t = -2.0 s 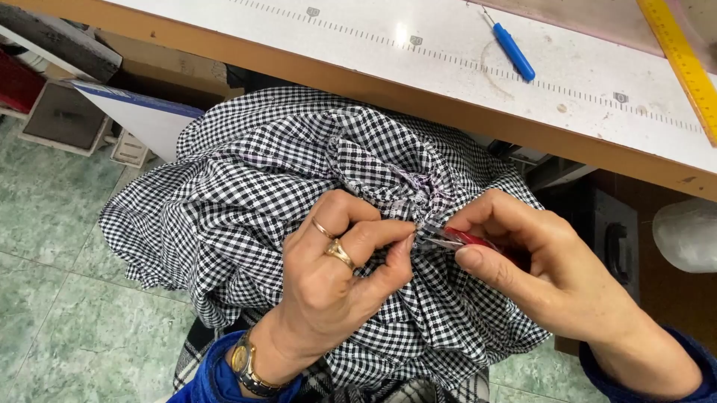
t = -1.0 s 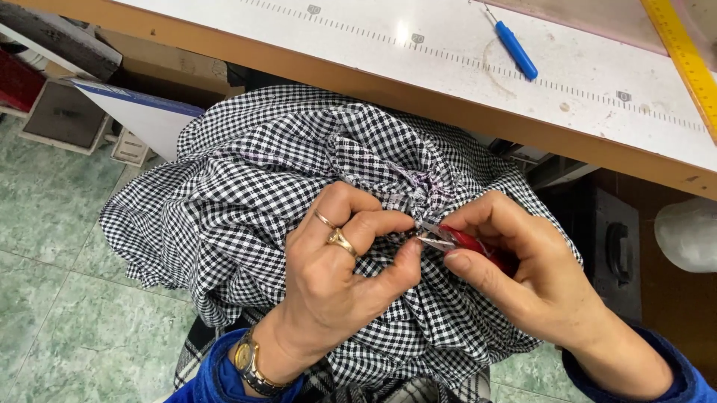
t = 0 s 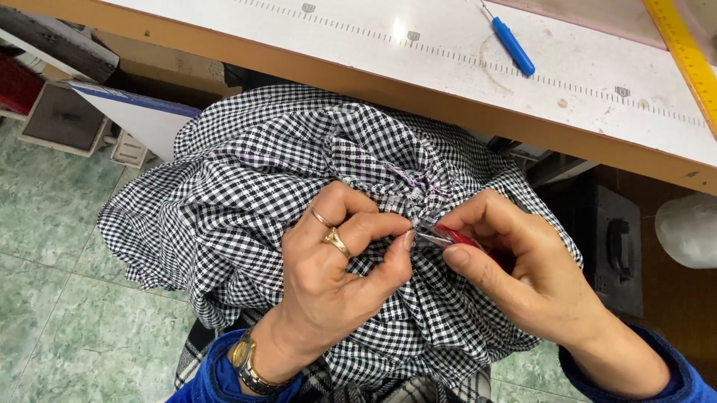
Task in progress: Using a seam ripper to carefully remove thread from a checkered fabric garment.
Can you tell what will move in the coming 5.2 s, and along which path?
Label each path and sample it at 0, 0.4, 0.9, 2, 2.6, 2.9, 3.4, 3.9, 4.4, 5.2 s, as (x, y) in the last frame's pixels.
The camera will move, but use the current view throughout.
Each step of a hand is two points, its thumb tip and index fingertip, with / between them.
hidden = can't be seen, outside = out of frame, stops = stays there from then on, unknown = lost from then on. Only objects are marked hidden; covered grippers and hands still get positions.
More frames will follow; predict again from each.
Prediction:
red-handled thread snips: (457, 236) (447, 230) (478, 223) (492, 233) (452, 231) (453, 230) (453, 230) (444, 230) stops
right hand: (448, 250)/(444, 241) (443, 243)/(444, 244) (436, 234)/(437, 186) (470, 241)/(451, 234) (462, 233)/(440, 257) (467, 230)/(440, 254) (471, 223)/(438, 253) (457, 225)/(433, 248) (454, 223)/(437, 252) (451, 223)/(437, 250)

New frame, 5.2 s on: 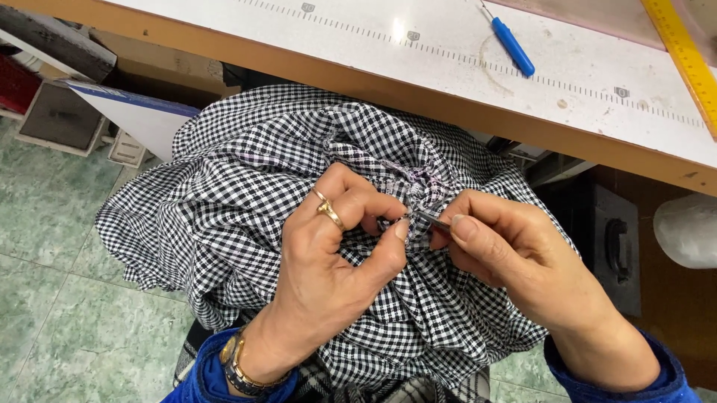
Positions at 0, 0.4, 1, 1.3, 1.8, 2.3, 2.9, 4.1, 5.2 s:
red-handled thread snips: (443, 226) (446, 227) (441, 229) (475, 198) (471, 213) (490, 224) (455, 232) (454, 230) (449, 228)
left hand: (404, 221)/(401, 215) (404, 223)/(401, 217) (411, 230)/(408, 221) (405, 228)/(402, 222) (420, 224)/(401, 209) (413, 220)/(409, 215) stops
right hand: (455, 221)/(440, 248) (459, 221)/(443, 250) (452, 225)/(439, 253) (467, 208)/(459, 194) (432, 221)/(434, 211) (497, 227)/(470, 211) (470, 233)/(451, 249) (469, 227)/(452, 246) (462, 225)/(455, 252)

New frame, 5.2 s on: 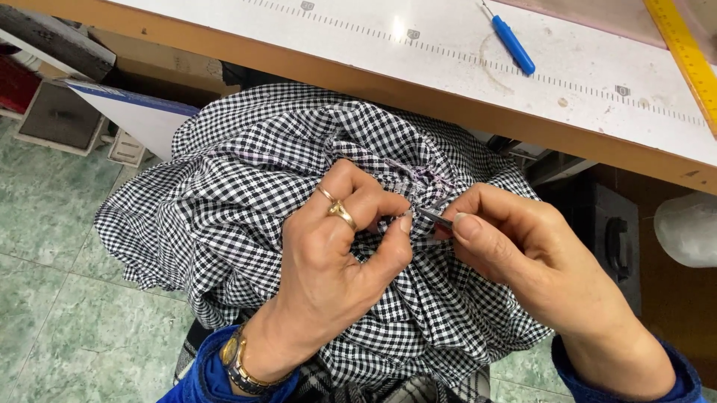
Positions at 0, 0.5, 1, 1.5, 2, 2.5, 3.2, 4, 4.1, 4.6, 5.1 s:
red-handled thread snips: (446, 224) (443, 224) (444, 224) (442, 224) (445, 223) (446, 223) (442, 222) (471, 220) (477, 217) (483, 217) (493, 209)
left hand: (407, 213)/(403, 208) (404, 216)/(402, 211) (405, 216)/(400, 212) (403, 217)/(402, 211) (401, 216)/(399, 214) (403, 215)/(400, 214) (406, 219)/(403, 210) (414, 220)/(412, 213) (413, 218)/(413, 215) (424, 211)/(418, 214) (439, 221)/(417, 210)
right hand: (459, 221)/(452, 249) (454, 222)/(443, 246) (457, 219)/(446, 246) (454, 222)/(442, 243) (458, 215)/(449, 247) (457, 214)/(447, 246) (452, 216)/(449, 249) (431, 230)/(431, 198) (435, 222)/(444, 217) (450, 225)/(452, 221) (453, 211)/(460, 214)

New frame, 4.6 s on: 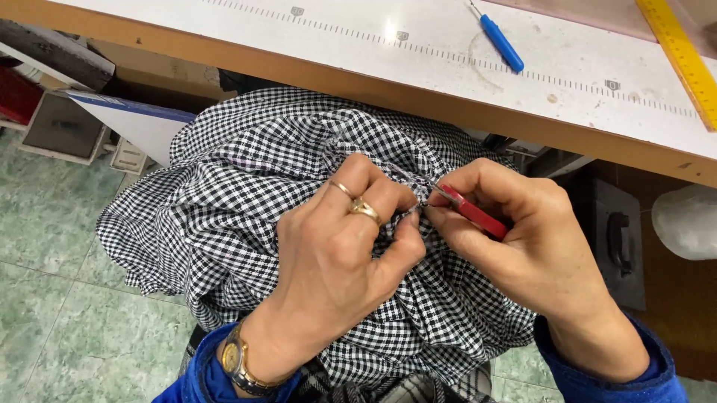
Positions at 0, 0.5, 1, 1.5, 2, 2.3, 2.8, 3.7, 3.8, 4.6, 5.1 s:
red-handled thread snips: (470, 210) (480, 203) (457, 225) (451, 228) (458, 229) (458, 231) (459, 231) (490, 218) (472, 209) (458, 215) (452, 213)
left hand: (409, 206)/(404, 209) (424, 215)/(402, 205) (409, 201)/(401, 202) (410, 207)/(404, 210) (420, 214)/(411, 211) (417, 214)/(410, 210) (416, 215)/(407, 212) (410, 215)/(404, 213) (408, 213)/(400, 209) (408, 198)/(400, 195) (401, 196)/(397, 203)
right hand: (438, 220)/(439, 216) (441, 206)/(448, 208) (472, 232)/(451, 245) (465, 236)/(449, 246) (474, 235)/(451, 248) (476, 228)/(450, 249) (477, 226)/(454, 252) (442, 216)/(445, 177) (434, 208)/(430, 194) (470, 225)/(446, 213) (468, 222)/(435, 201)

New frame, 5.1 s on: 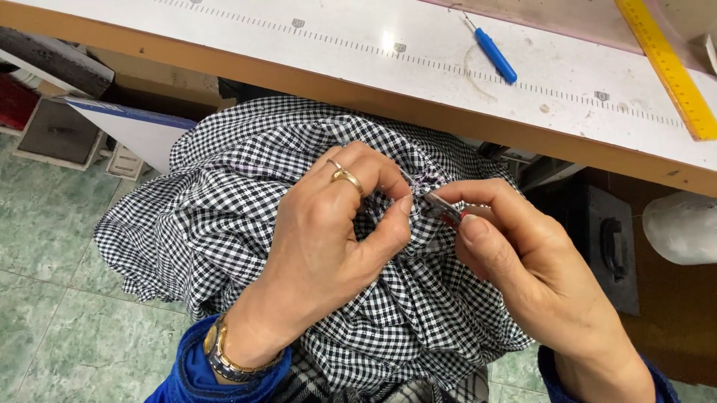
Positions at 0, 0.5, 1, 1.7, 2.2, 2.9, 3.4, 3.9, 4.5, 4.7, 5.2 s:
red-handled thread snips: (450, 214) (447, 220) (445, 222) (444, 220) (432, 212) (471, 214) (481, 208) (443, 228) stops
left hand: (402, 197)/(397, 203) (405, 198)/(400, 204) (406, 200)/(398, 208) (403, 200)/(400, 213) (405, 206)/(401, 216) (410, 217)/(391, 206) (402, 216)/(394, 220) (402, 214)/(394, 219) (404, 214)/(396, 220) (405, 213)/(396, 218) (405, 210)/(402, 216)
right hand: (466, 222)/(434, 202) (460, 227)/(428, 207) (460, 227)/(429, 210) (459, 214)/(425, 216) (443, 211)/(429, 226) (432, 214)/(431, 215) (448, 210)/(451, 187) (459, 232)/(435, 236) (458, 233)/(435, 239) (457, 230)/(435, 236) (459, 222)/(431, 229)

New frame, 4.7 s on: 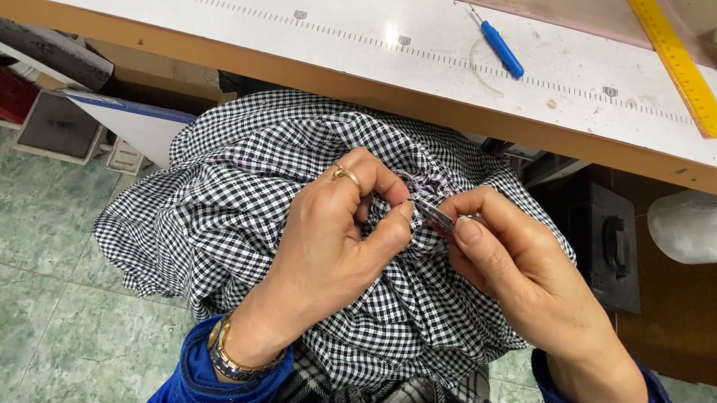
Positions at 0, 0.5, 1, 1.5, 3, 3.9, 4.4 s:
red-handled thread snips: (446, 222) (444, 223) (433, 216) (472, 209) (502, 213) (501, 208) (457, 235)
left hand: (407, 208)/(398, 213) (407, 205)/(404, 211) (409, 207)/(402, 215) (404, 210)/(399, 217) (396, 235)/(407, 244) (415, 221)/(401, 225) (410, 205)/(403, 217)
right hand: (460, 226)/(437, 231) (462, 218)/(433, 225) (445, 219)/(434, 223) (482, 217)/(448, 211) (458, 214)/(458, 211) (459, 210)/(459, 210) (471, 236)/(441, 235)

